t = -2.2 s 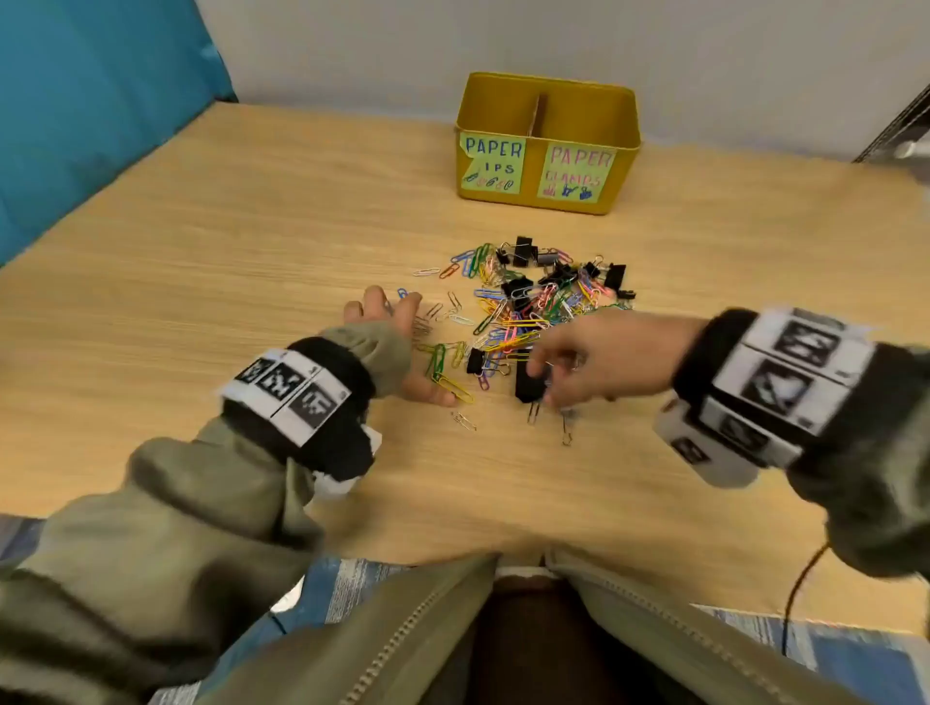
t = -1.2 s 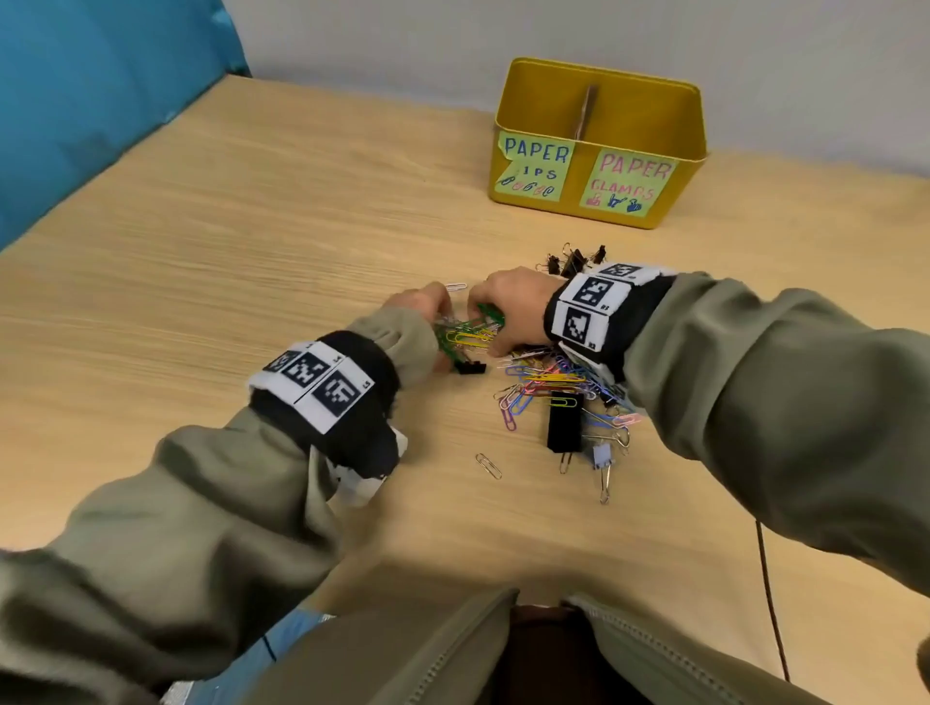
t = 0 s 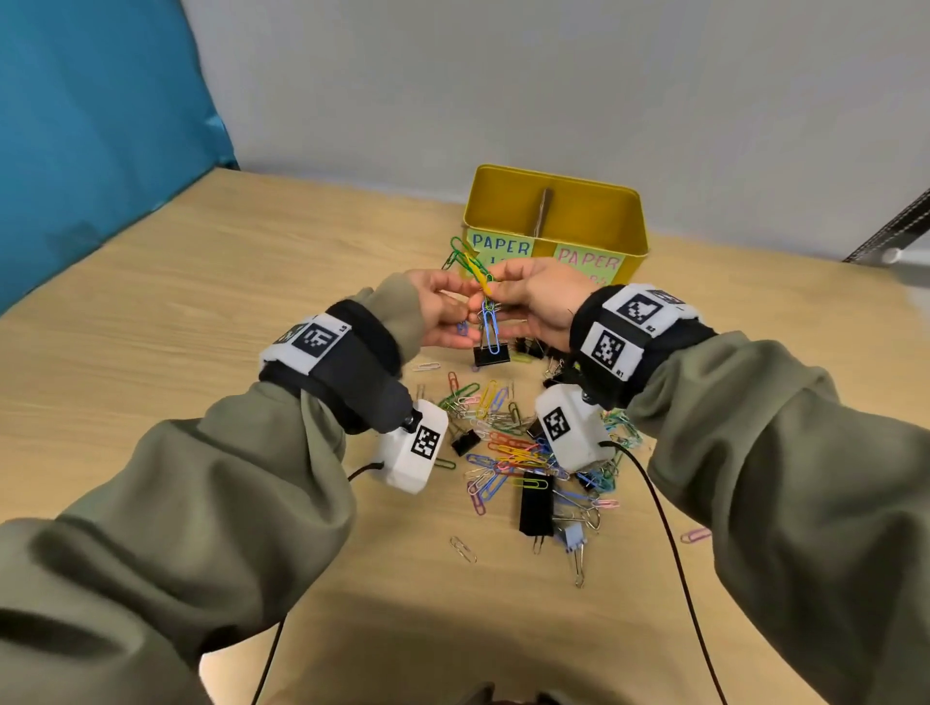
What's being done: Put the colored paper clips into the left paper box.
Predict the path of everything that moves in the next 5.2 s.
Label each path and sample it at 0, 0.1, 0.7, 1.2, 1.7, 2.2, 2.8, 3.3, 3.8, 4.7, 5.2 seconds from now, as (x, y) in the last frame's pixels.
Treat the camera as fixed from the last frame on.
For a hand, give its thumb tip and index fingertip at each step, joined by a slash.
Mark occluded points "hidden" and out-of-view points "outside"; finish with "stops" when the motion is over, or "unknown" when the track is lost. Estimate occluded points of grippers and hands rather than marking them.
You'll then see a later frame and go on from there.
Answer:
bunch of green and yellow paper clips: (474, 269) (471, 268) (493, 204) hidden hidden hidden hidden hidden hidden hidden hidden
small bunch of colored paper clips: hidden hidden hidden (466, 397) (454, 397) (458, 388) (491, 347) (503, 192) hidden hidden hidden
black binder clip: (491, 353) (485, 349) (484, 330) (484, 330) (484, 330) (484, 330) (484, 330) (484, 330) (499, 362) hidden hidden
left hand: (456, 318)/(475, 291) (453, 320)/(472, 288) (492, 195)/(489, 198) (446, 184)/(465, 168) (435, 439)/(445, 379) (433, 390)/(430, 380) (426, 356)/(433, 346) (501, 169)/(502, 168) (434, 367)/(386, 335) (460, 462)/(480, 402) (501, 405)/(531, 351)
right hand: (484, 294)/(477, 288) (481, 288)/(477, 286) (514, 203)/(513, 205) (532, 181)/(522, 172) (486, 368)/(473, 370) (455, 413)/(456, 381) (506, 354)/(497, 352) (513, 187)/(510, 197) (505, 365)/(505, 333) (549, 356)/(507, 351) (572, 366)/(561, 358)

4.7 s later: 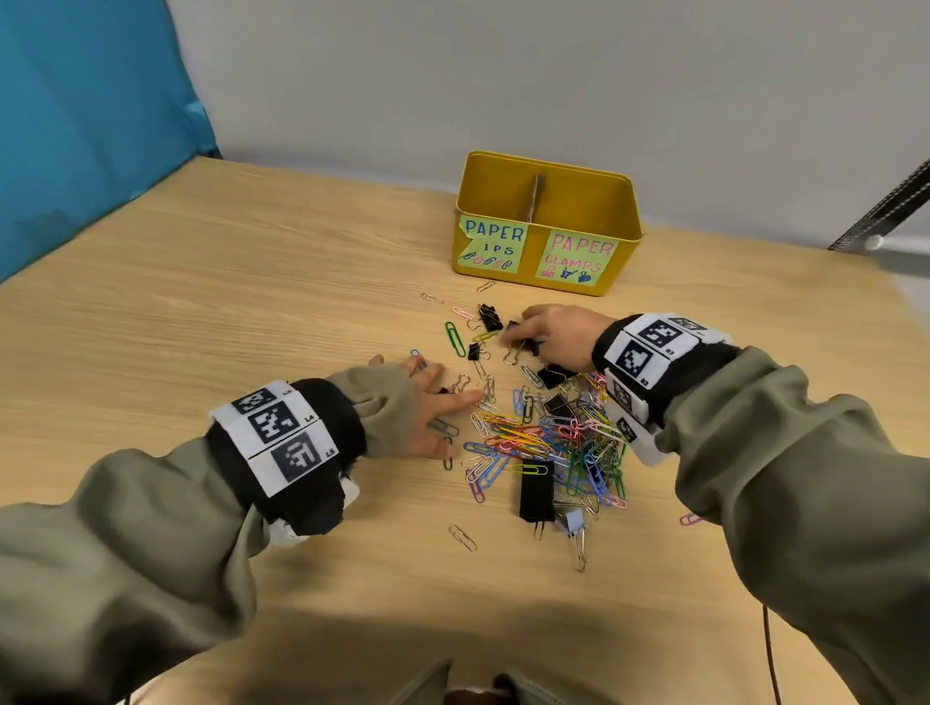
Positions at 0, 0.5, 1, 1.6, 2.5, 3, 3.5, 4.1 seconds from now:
black binder clip: hidden hidden hidden (561, 362) (508, 310) (516, 317) stops
left hand: (457, 450)/(476, 390) (498, 392)/(527, 338) (480, 402)/(492, 354) (521, 355)/(557, 311) (516, 375)/(523, 317) (535, 387)/(565, 357) (532, 387)/(536, 364) (532, 392)/(564, 385)
right hand: (545, 342)/(502, 339) (568, 353)/(556, 346) (547, 343)/(494, 307) (640, 336)/(590, 348) (610, 335)/(577, 318) (639, 346)/(593, 348) (608, 347)/(550, 309) (652, 357)/(620, 331)

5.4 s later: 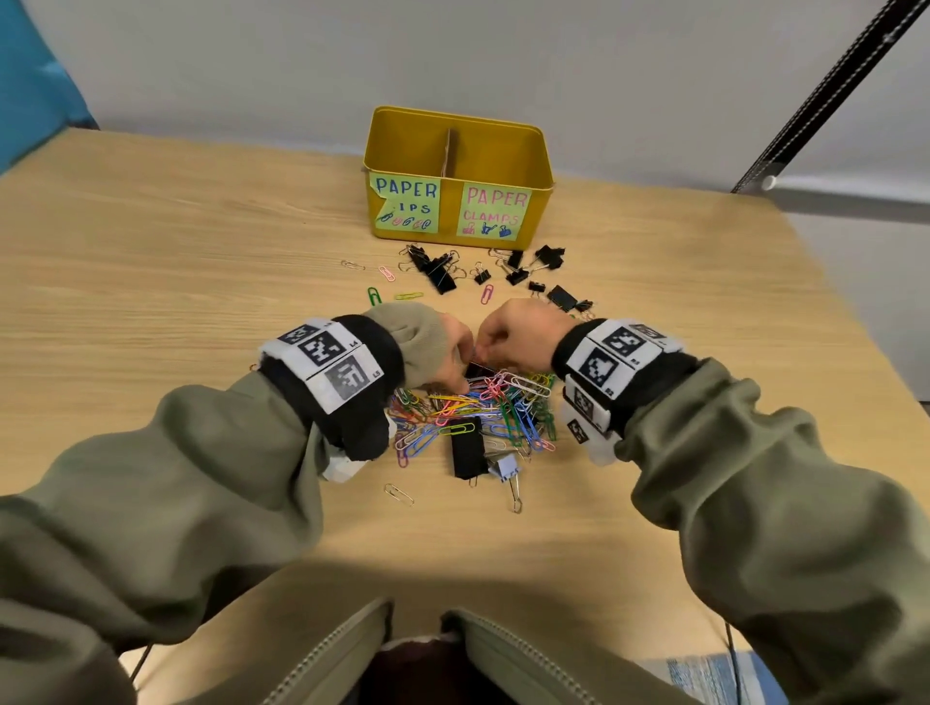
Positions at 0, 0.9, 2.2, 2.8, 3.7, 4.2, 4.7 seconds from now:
pile of colored paper clips: (480, 408) (480, 408) (491, 387) (481, 393) (484, 389) (467, 393) (468, 392)
large black binder clip: (468, 448) (468, 448) (451, 404) (460, 380) hidden hidden hidden
left hand: (470, 388)/(464, 357) (460, 369)/(473, 346) (446, 435)/(465, 378) (474, 420)/(477, 387) (466, 397)/(447, 323) (437, 355)/(408, 290) (443, 362)/(414, 301)
right hand: (481, 354)/(480, 356) (500, 351)/(467, 338) (534, 368)/(547, 375) (532, 353)/(528, 376) (610, 344)/(599, 320) (577, 328)/(565, 325) (512, 311)/(496, 294)

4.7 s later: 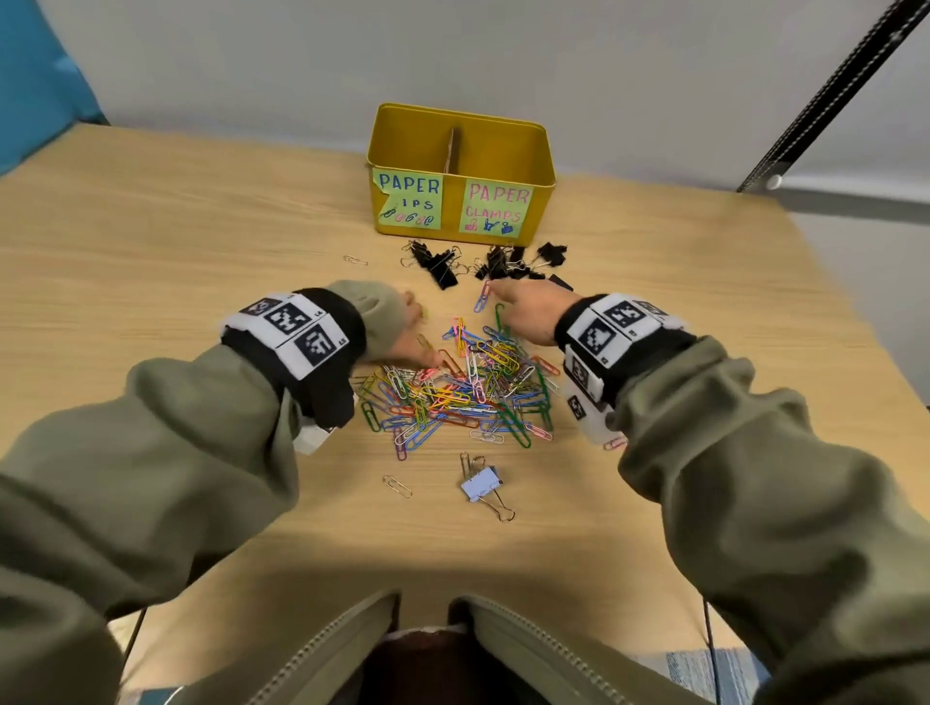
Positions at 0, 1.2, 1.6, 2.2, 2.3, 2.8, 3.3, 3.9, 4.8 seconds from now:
pile of colored paper clips: (468, 387) (486, 387) (481, 392) (479, 382) (480, 385) (485, 387) (485, 387) (458, 387) (441, 393)
left hand: (443, 356)/(415, 296) (458, 406)/(447, 337) (460, 425)/(451, 346) (484, 484)/(468, 409) (447, 477)/(440, 411) (446, 453)/(430, 451) (274, 377)/(275, 352) (402, 437)/(394, 360) (429, 354)/(438, 347)
right hand: (511, 306)/(497, 290) (530, 355)/(540, 321) (514, 364)/(497, 344) (508, 442)/(500, 438) (514, 450)/(506, 446) (574, 414)/(556, 414) (479, 452)/(470, 440) (555, 373)/(550, 363) (481, 358)/(472, 346)

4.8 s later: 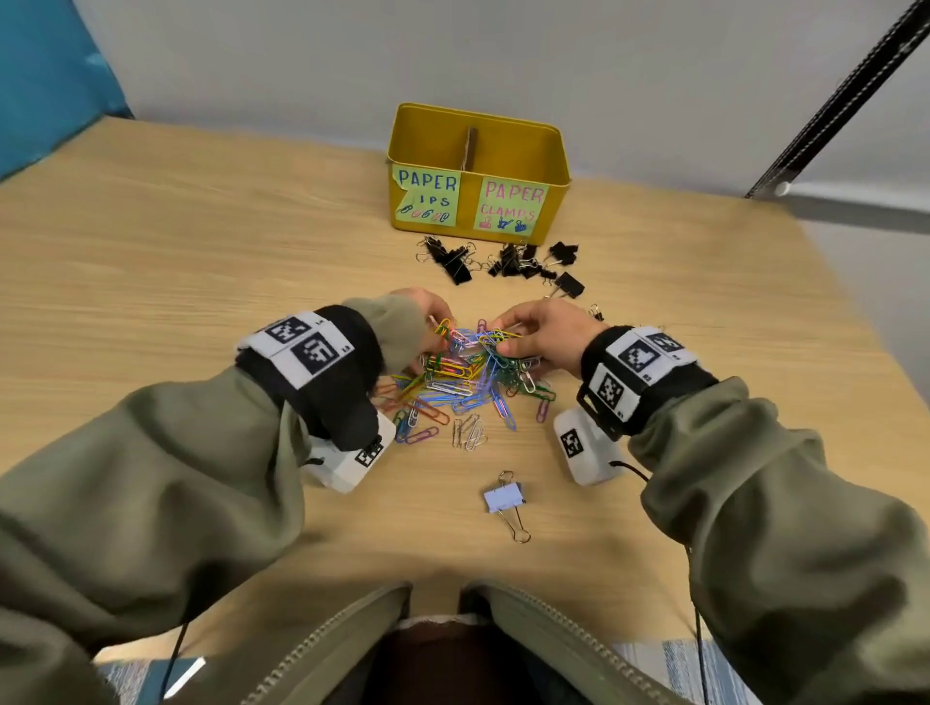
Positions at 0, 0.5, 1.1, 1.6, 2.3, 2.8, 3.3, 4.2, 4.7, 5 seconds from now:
pile of colored paper clips: (462, 387) (462, 387) (462, 387) (434, 389) (455, 416) (468, 440) (448, 427) stops
tangled bunch of colored paper clips: (474, 345) (470, 110) (422, 163) hidden hidden hidden hidden hidden hidden hidden
bunch of pink and yellow paper clips: hidden hidden hidden hidden hidden (465, 401) (461, 379) (448, 84) (424, 160) hidden
left hand: (444, 345)/(453, 339) (431, 106)/(438, 82) (397, 134)/(419, 108) (399, 264)/(418, 231) (425, 376)/(431, 339) (459, 443)/(436, 369) (424, 377)/(422, 361) (429, 106)/(424, 91) (405, 136)/(426, 125) (432, 351)/(435, 335)
right hand: (494, 351)/(486, 339) (497, 102)/(504, 77) (472, 123)/(456, 115) (450, 347)/(427, 322) (469, 389)/(445, 364) (477, 438)/(478, 368) (480, 389)/(475, 376) (447, 81)/(449, 61) (455, 124)/(438, 123) (468, 335)/(457, 343)

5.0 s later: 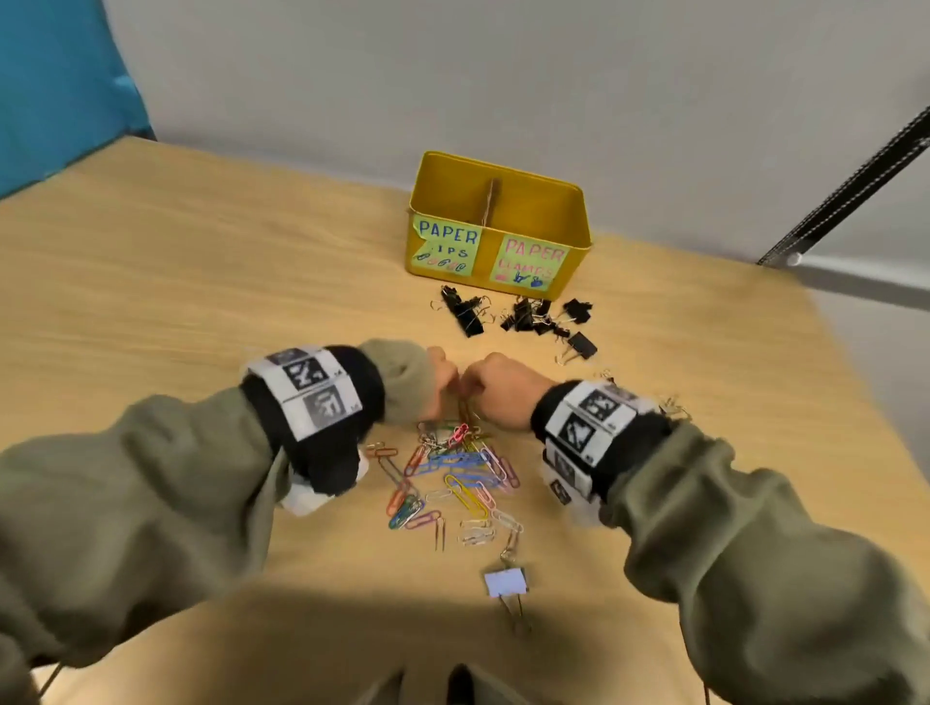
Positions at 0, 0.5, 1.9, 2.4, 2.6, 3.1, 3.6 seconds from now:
bunch of blue and green paper clips: hidden hidden (471, 397) (472, 165) hidden hidden hidden
left hand: (438, 407)/(442, 387) (393, 457)/(422, 421) (431, 423)/(437, 417) (463, 182)/(470, 182) unknown
right hand: (478, 395)/(465, 400) (493, 461)/(519, 418) (480, 424)/(483, 415) (463, 188)/(467, 178) unknown

